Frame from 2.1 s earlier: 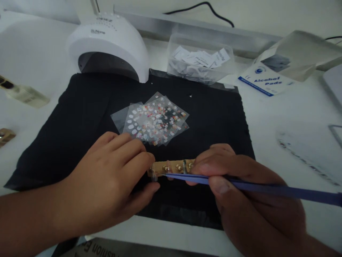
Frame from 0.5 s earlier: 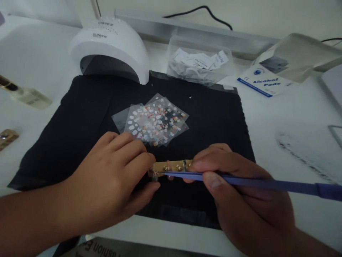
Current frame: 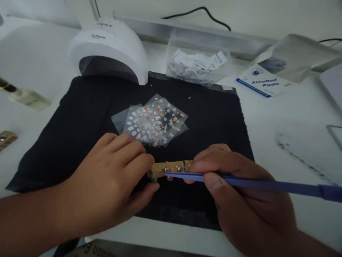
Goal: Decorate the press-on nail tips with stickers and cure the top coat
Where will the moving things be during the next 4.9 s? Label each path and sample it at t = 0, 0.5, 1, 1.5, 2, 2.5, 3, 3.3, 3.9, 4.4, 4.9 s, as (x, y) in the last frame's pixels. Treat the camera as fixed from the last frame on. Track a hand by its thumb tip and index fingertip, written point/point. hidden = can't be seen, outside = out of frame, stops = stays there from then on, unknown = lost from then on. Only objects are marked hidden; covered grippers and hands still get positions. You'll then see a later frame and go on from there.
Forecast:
purple tweezers: (246, 183) (253, 187) (249, 196) (288, 187) hidden hidden hidden hidden hidden hidden hidden
mostly empty clear sticker sheet: (126, 123) (126, 123) (126, 123) (126, 123) hidden hidden hidden hidden (147, 122) (162, 127) hidden
left hand: (154, 177)/(151, 168) (154, 179)/(152, 168) (154, 178)/(152, 169) (150, 176)/(153, 153) (140, 129)/(129, 106) (140, 133)/(134, 111) (137, 132)/(130, 99) (136, 132)/(134, 101) (140, 133)/(150, 110) (150, 144)/(159, 95) unknown
right hand: (202, 171)/(192, 169) (204, 174)/(194, 173) (196, 182)/(188, 179) (266, 182)/(257, 175) unknown

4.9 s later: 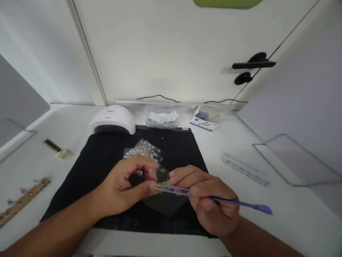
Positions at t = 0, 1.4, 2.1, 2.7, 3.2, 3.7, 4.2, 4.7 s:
purple tweezers: (211, 197) (192, 186) (190, 187) (189, 187) (189, 193) (188, 189) (176, 187) (166, 186)
mostly empty clear sticker sheet: (163, 187) (152, 196) (153, 198) (152, 200) (152, 204) (122, 149) (121, 154) (121, 154)
left hand: (153, 183)/(160, 167) (153, 190)/(154, 189) (153, 194)/(157, 193) (154, 194)/(157, 192) (154, 199)/(159, 192) (124, 142)/(120, 142) (127, 177)/(132, 170) (137, 196)/(138, 186)
right hand: (204, 202)/(191, 194) (192, 195)/(177, 187) (190, 195)/(175, 188) (189, 194)/(174, 186) (190, 199)/(176, 192) (176, 192)/(165, 185) (160, 186)/(150, 185) (160, 186)/(148, 182)

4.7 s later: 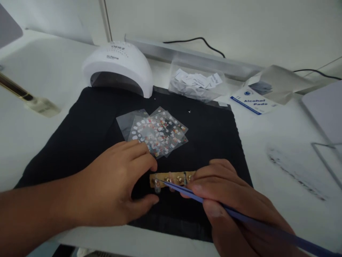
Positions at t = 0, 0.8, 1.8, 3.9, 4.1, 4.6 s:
purple tweezers: (235, 214) (227, 209) (227, 208) (268, 195) (270, 196) (279, 194)
left hand: (152, 189)/(154, 176) (154, 186)/(153, 179) (150, 177)/(154, 182) (144, 171)/(167, 187) (147, 170)/(169, 184) (146, 167)/(170, 176)
right hand: (205, 199)/(189, 192) (201, 190)/(184, 188) (199, 189)/(184, 188) (243, 176)/(228, 173) (243, 179)/(230, 177) (246, 172)/(239, 172)

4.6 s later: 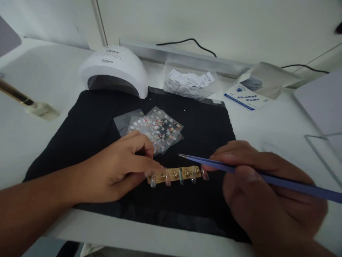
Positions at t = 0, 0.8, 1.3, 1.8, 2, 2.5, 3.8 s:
purple tweezers: (259, 177) (315, 165) (295, 158) (288, 150) (285, 147) (308, 152) hidden
mostly empty clear sticker sheet: (128, 124) (128, 124) (138, 124) (148, 124) (146, 124) (145, 121) (178, 217)
left hand: (142, 163)/(165, 170) (138, 142)/(137, 122) (144, 139)/(143, 104) (148, 142)/(149, 111) (146, 140)/(149, 107) (145, 123)/(154, 102) (175, 199)/(196, 184)
right hand: (233, 161)/(225, 160) (274, 142)/(272, 147) (270, 142)/(255, 147) (264, 135)/(248, 139) (262, 133)/(245, 137) (278, 136)/(263, 141) unknown

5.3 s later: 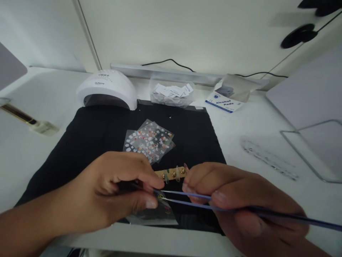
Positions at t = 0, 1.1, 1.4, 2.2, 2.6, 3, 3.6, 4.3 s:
purple tweezers: (251, 210) (244, 212) (242, 211) (247, 207) (239, 191) (228, 180) (215, 181) (200, 175)
mostly empty clear sticker sheet: (151, 205) (149, 214) (148, 219) (126, 177) (115, 142) stops
small yellow-green nail sticker: (161, 196) (160, 206) (159, 209) (162, 217) hidden hidden hidden hidden
left hand: (156, 196)/(166, 192) (158, 207)/(176, 206) (158, 208)/(172, 206) (135, 155)/(140, 137) (124, 126)/(122, 110) (151, 194)/(154, 175) (151, 180)/(149, 179) (152, 179)/(150, 181)
right hand: (243, 221)/(214, 203) (245, 231)/(210, 212) (238, 214)/(206, 208) (238, 213)/(215, 208) (203, 177)/(193, 180) (195, 170)/(188, 173) (186, 182)/(175, 174) (186, 175)/(173, 171)

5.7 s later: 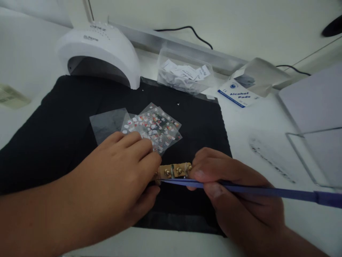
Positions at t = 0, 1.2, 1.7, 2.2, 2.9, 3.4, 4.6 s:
purple tweezers: (246, 189) (245, 189) (246, 191) (249, 190) (254, 201) (252, 205) (251, 209)
right hand: (204, 179)/(192, 178) (201, 179)/(190, 177) (199, 180)/(189, 175) (204, 181)/(194, 177) (202, 193)/(198, 199) (200, 190)/(193, 198) (200, 190)/(192, 195)

